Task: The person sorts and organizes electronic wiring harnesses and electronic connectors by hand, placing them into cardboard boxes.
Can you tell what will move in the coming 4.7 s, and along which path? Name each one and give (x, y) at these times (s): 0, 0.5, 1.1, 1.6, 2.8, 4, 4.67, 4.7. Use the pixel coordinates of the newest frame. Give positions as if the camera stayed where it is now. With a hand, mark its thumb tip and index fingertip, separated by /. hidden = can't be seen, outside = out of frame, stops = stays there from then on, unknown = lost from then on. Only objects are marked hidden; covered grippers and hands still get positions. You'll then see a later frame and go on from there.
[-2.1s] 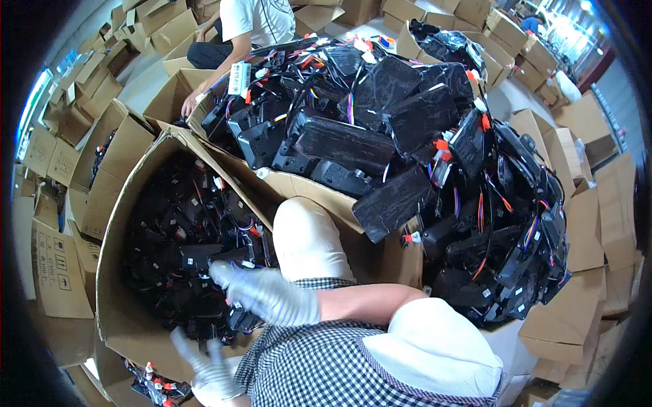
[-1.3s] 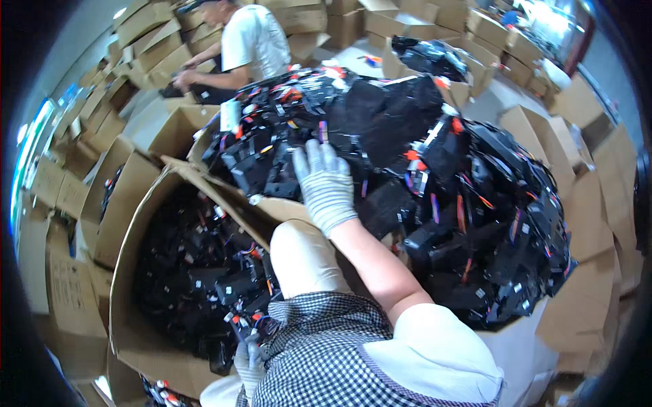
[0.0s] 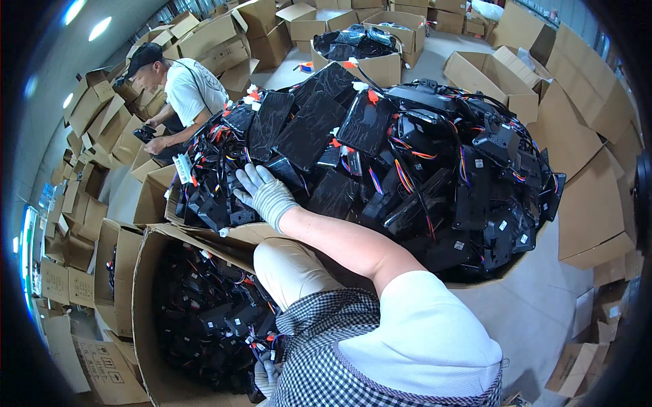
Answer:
multicolored test cable with white plug: hidden hidden hidden (253, 341) (247, 333) (276, 332) (268, 344) (265, 348)
black display panel with wires: hidden hidden hidden (214, 334) (216, 367) (228, 360) (207, 355) (208, 361)
left hand: (264, 361)/(268, 355) (264, 361)/(270, 355) (257, 368)/(266, 358) (281, 353)/(285, 351) (224, 384)/(223, 370) (273, 346)/(284, 337) (273, 355)/(273, 346) (268, 357)/(268, 350)

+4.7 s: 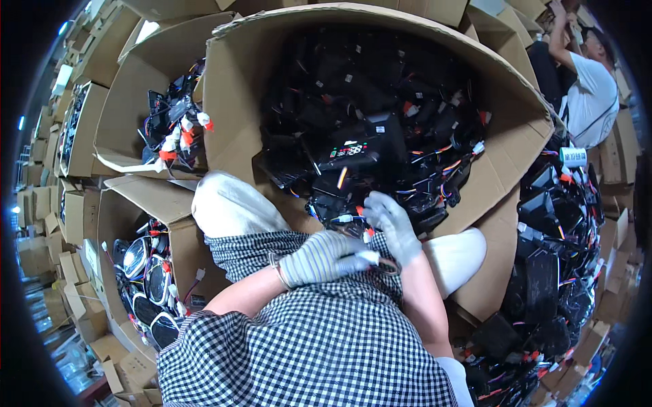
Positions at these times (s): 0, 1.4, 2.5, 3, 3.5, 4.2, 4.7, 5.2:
bunch of small black modules with red and white connectors: hidden (314, 222) (344, 255) (340, 251) (323, 228) (336, 231) (337, 243) (334, 263)
multicolored test cable with white plug: (379, 261) (366, 237) (363, 261) (401, 206) (357, 230) (369, 225) (365, 243) (369, 270)
black display panel with wires: (346, 155) (334, 146) stops
black display panel with wires: hidden hidden hidden (391, 183) (384, 186) (380, 167) (378, 168) (391, 159)
left hand: (368, 272)/(372, 259) (326, 229)/(332, 215) (354, 264)/(351, 261) (350, 268)/(358, 256) (337, 233)/(346, 221) (346, 234)/(348, 227) (347, 250)/(341, 240) (338, 268)/(346, 254)
right hand: (375, 206)/(369, 196) (375, 241)/(362, 249) (366, 258)/(366, 266) (403, 211)/(403, 209) (369, 231)/(374, 229) (374, 226)/(373, 233) (370, 244)/(370, 251) (395, 175)/(396, 165)

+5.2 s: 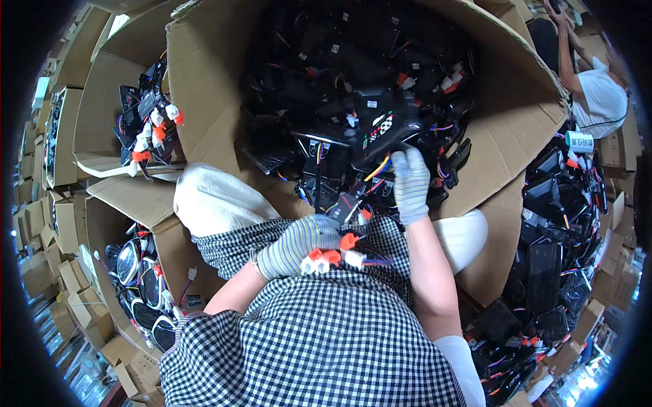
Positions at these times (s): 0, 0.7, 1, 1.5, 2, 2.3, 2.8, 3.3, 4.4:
bunch of small black modules with red and white connectors: (329, 254) (272, 208) (255, 218) (288, 211) (283, 222) (286, 228) (306, 247) (303, 257) (275, 263)
multicolored test cable with white plug: (367, 260) (352, 220) (388, 165) (339, 217) (352, 212) (334, 225) (335, 239) (349, 261) (330, 266)
black display panel with wires: (385, 137) (363, 181) hidden hidden hidden hidden hidden hidden hidden
left hand: (334, 259)/(341, 245) (281, 211)/(278, 199) (271, 212)/(279, 197) (305, 216)/(304, 186) (301, 215)/(289, 205) (296, 223)/(307, 219) (321, 253)/(322, 229) (318, 273)/(321, 260) (297, 274)/(300, 258)
right hand: (391, 156)/(392, 145) (374, 224)/(361, 228) (414, 114)/(411, 109) (350, 221)/(358, 222) (364, 226)/(347, 219) (347, 223)/(337, 237) (346, 238)/(332, 248) (370, 176)/(371, 163) (383, 223)/(378, 214)

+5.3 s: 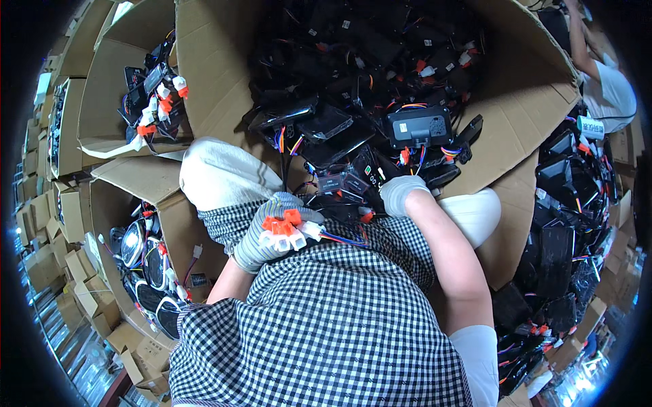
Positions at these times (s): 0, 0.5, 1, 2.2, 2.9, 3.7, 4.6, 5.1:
bunch of small black modules with red and white connectors: (285, 229) (283, 206) (293, 185) (299, 206) (306, 207) (246, 172) (309, 184) (319, 225)
multicolored test cable with white plug: (337, 237) (333, 210) (332, 192) (332, 220) (338, 215) (369, 207) (369, 188) (353, 215)
left hand: (308, 237)/(316, 220) (275, 191)/(304, 192) (287, 172)/(320, 168) (318, 214)/(320, 207) (316, 215)/(309, 212) (263, 172)/(261, 163) (316, 182)/(329, 171) (328, 215)/(332, 207)
right hand: (393, 200)/(394, 199) (353, 197)/(347, 184) (348, 194)/(331, 180) (338, 220)/(335, 225) (341, 217)/(345, 226) (416, 180)/(418, 174) (379, 187)/(364, 197) (358, 209)/(354, 226)

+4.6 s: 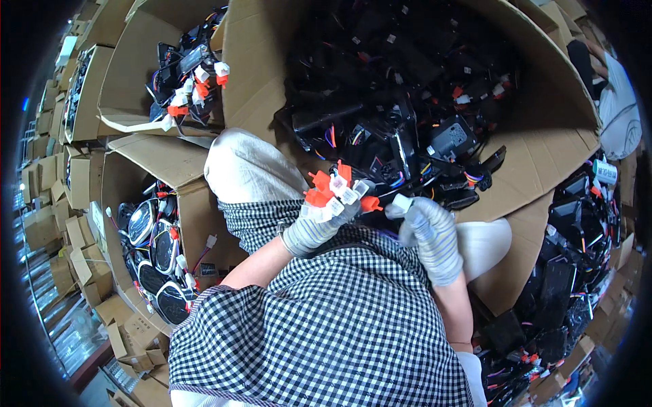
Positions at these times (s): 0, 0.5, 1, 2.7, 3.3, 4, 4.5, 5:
bunch of small black modules with red and white connectors: (337, 191) (344, 234) (340, 239) (345, 227) (341, 202) (330, 227) (308, 235) (260, 209)
multicolored test cable with white plug: (401, 206) (380, 228) (371, 238) (382, 249) (390, 262) (375, 231) (347, 228) (370, 205)
left hand: (344, 190)/(359, 181) (356, 226)/(358, 217) (348, 236)/(347, 224) (382, 221)/(386, 202) (351, 210)/(360, 200) (347, 231)/(343, 214) (321, 233)/(320, 226) (276, 205)/(284, 197)
right hand: (412, 206)/(393, 213) (387, 223)/(378, 239) (373, 236)/(373, 255) (369, 217)/(362, 192) (409, 259)/(397, 251) (380, 231)/(387, 238) (345, 227)/(342, 227) (386, 213)/(381, 212)

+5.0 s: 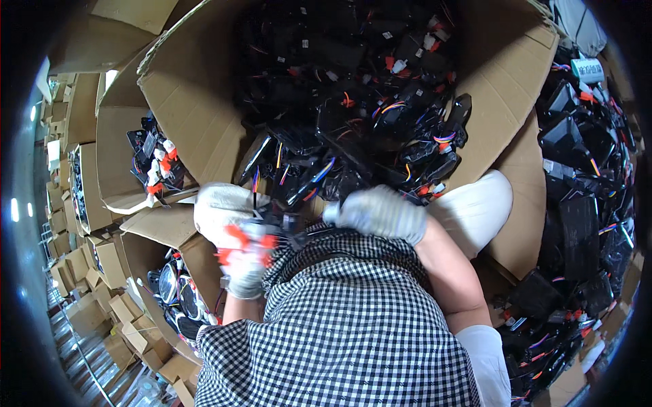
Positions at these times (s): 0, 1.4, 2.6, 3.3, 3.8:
bunch of small black modules with red and white connectors: (248, 245) (311, 168) (290, 209) (303, 242) (207, 178)
multicolored test cable with white plug: (332, 213) (343, 249) (320, 193) (327, 229) (357, 250)
left hand: (259, 237)/(265, 229) (332, 174)/(326, 156) (299, 205)/(301, 198) (311, 257)/(300, 229) (229, 178)/(227, 167)
right hand: (348, 216)/(347, 215) (393, 278)/(381, 261) (322, 198)/(331, 209) (324, 226)/(327, 232) (375, 258)/(364, 263)

